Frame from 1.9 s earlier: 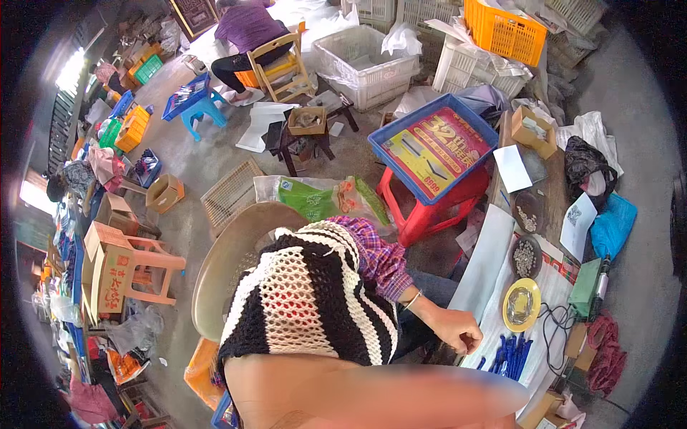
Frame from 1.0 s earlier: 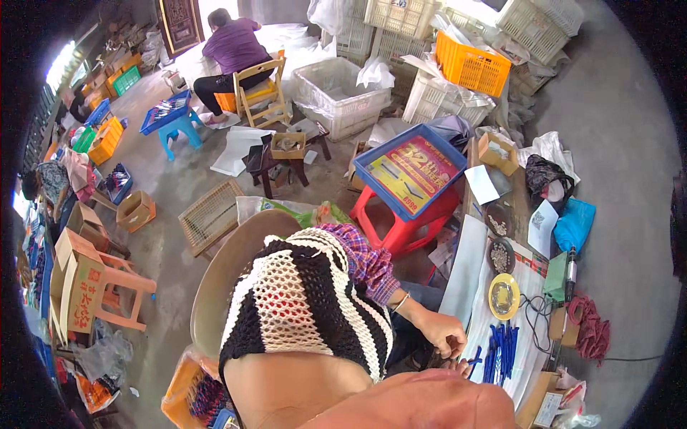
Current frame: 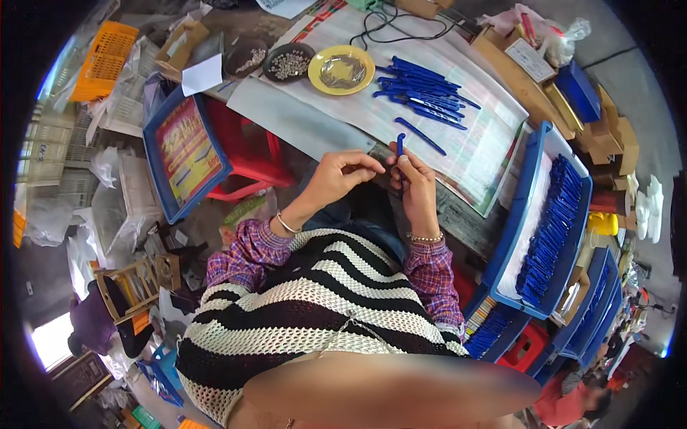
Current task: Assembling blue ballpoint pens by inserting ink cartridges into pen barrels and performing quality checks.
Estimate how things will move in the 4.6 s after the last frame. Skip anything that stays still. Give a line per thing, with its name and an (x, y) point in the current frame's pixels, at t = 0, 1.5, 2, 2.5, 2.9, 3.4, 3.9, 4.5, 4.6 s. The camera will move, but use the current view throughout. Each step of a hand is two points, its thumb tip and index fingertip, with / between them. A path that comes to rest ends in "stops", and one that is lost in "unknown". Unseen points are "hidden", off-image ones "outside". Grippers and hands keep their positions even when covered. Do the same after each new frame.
blue plastic pen part with curved tip: (400, 145) (398, 169) (399, 171) hidden hidden hidden (399, 164) stops
left hand: (371, 174)/(379, 171) (381, 161)/(385, 157) (384, 161)/(390, 159) (384, 159)/(389, 158) (384, 162)/(391, 159) (384, 160)/(392, 156) (380, 142)/(390, 140) (384, 156)/(387, 150) (385, 156)/(388, 150)
right hand: (401, 157)/(392, 145) (401, 178)/(400, 168) (401, 178)/(401, 172) (400, 178)/(400, 173) (399, 177)/(397, 174) (399, 177)/(397, 172) (400, 174)/(401, 164) stops

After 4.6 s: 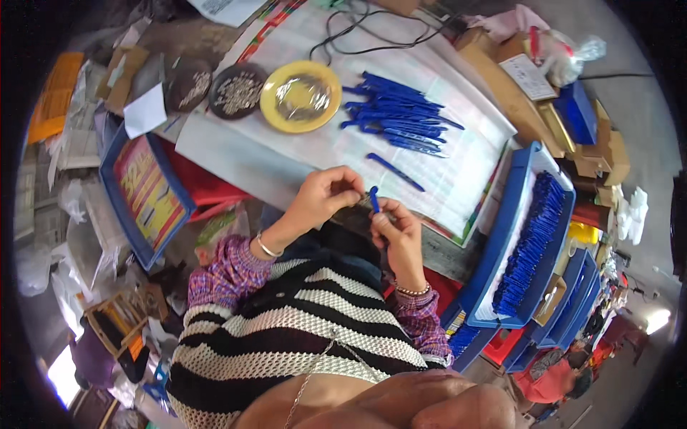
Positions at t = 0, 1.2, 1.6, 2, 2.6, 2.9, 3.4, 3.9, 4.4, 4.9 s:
blue plastic pen part with curved tip: (375, 202) (376, 197) (390, 198) (390, 199) (382, 195) (380, 200) (370, 197) (377, 209) (378, 213) (391, 218)
left hand: (356, 199)/(359, 192) (361, 199)/(360, 195) (369, 207)/(367, 202) (373, 206)/(371, 202) (372, 196)/(364, 195) (370, 197)/(362, 196) (360, 193)/(356, 194) (359, 193)/(352, 192) (362, 197)/(354, 196) (371, 211)/(365, 209)
right hand: (375, 214)/(373, 206) (378, 210)/(371, 204) (383, 211)/(377, 207) (384, 212)/(377, 203) (381, 210)/(378, 198) (377, 215)/(380, 202) (371, 216)/(378, 201) (373, 218)/(379, 206) (374, 222)/(380, 205) (386, 228)/(388, 215)

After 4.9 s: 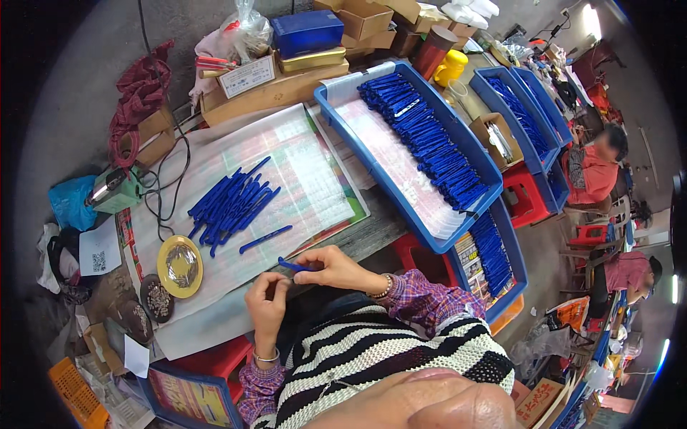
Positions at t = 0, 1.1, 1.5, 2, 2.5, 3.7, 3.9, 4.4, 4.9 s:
blue plastic pen part with curved tip: (295, 267) (221, 249) (212, 265) (207, 284) (214, 294) (313, 264) (312, 261) (311, 256) (321, 251)
left hand: (281, 278)/(279, 280) (439, 368)/(428, 364) (439, 363)/(430, 364) (429, 352)/(413, 353) (425, 341)/(421, 341) (326, 292)/(331, 292) (319, 289)/(324, 288) (296, 276)/(294, 268) (314, 276)/(312, 267)
right hand: (297, 277)/(294, 267) (236, 259)/(230, 252) (229, 275)/(221, 266) (226, 286)/(219, 280) (234, 302)/(227, 296) (315, 276)/(310, 269) (312, 273)/(308, 266) (309, 269)/(302, 262) (317, 267)/(312, 258)

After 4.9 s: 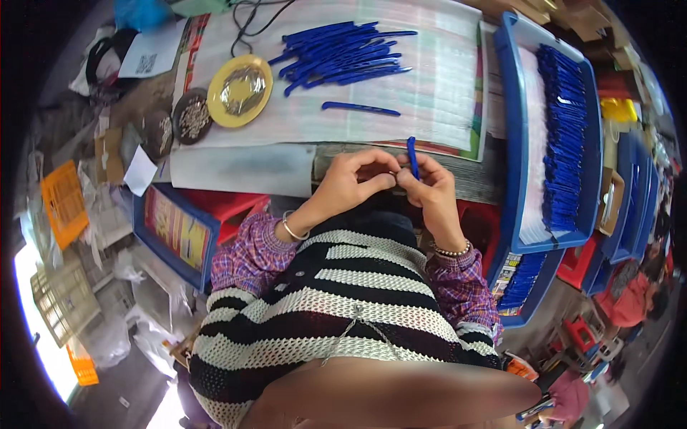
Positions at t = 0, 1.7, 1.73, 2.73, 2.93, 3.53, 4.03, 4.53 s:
blue plastic pen part with curved tip: (413, 160) (397, 166) (397, 166) (384, 168) (395, 169) (422, 179) (417, 184) (426, 173)
small silver metal strip: (394, 175) hidden hidden hidden hidden (409, 166) (404, 163) (391, 159)
left hand: (388, 179)/(392, 169) (380, 172)/(380, 164) (379, 172)/(379, 163) (356, 156)/(357, 149) (368, 167)/(371, 159) (398, 164)/(401, 160) (398, 163)/(395, 157) (386, 162)/(385, 155)
right hand: (399, 173)/(398, 159) (397, 174)/(403, 162) (397, 174)/(402, 162) (390, 179)/(391, 162) (395, 186)/(392, 166) (430, 165)/(412, 157) (426, 165)/(410, 161) (447, 158)/(436, 151)

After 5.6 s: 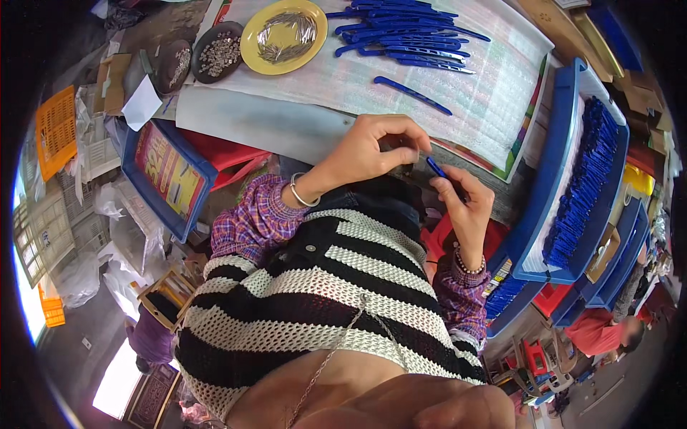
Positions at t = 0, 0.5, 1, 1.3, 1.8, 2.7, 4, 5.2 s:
blue plastic pen part with curved tip: (440, 172) (437, 171) (431, 171) (431, 170) (430, 169) (431, 175) (381, 152) (349, 133)
right hand: (438, 180)/(439, 170) (436, 178)/(438, 167) (431, 179)/(436, 166) (431, 178)/(436, 165) (431, 177)/(433, 164) (429, 180)/(424, 169) (383, 162)/(380, 153) (355, 145)/(351, 138)

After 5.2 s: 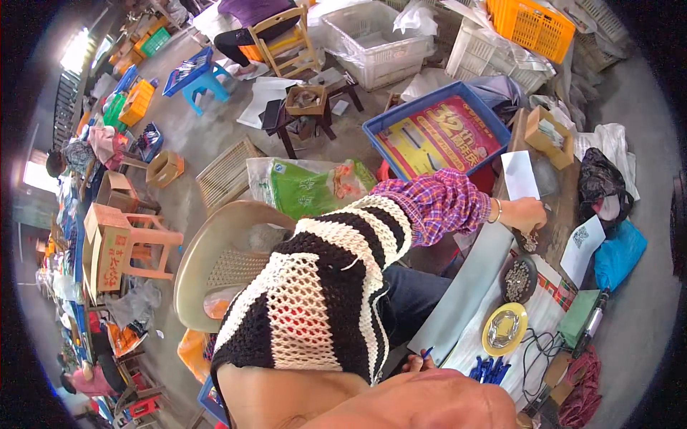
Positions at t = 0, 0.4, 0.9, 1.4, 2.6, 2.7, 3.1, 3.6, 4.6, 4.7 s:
blue plastic pen part with curved tip: (426, 354) (425, 356) (421, 364) (421, 371) (416, 366) (417, 366) (420, 366) (420, 366) (438, 370) (437, 370)
left hand: (528, 233)/(534, 230) (531, 239)/(534, 240) (516, 295)/(520, 296) (453, 348)/(453, 354) (431, 356)/(433, 361) (431, 356)/(433, 362) (432, 356)/(433, 363) (432, 357)/(434, 364) (439, 363)/(446, 370) (440, 362)/(448, 367)
right hand: (418, 358)/(421, 352) (418, 358)/(421, 352) (418, 365)/(418, 360) (416, 372)/(424, 371) (413, 369)/(421, 367) (414, 368)/(422, 368) (417, 369)/(426, 369) (418, 369)/(427, 368) (427, 379)/(438, 378) (429, 380)/(440, 378)

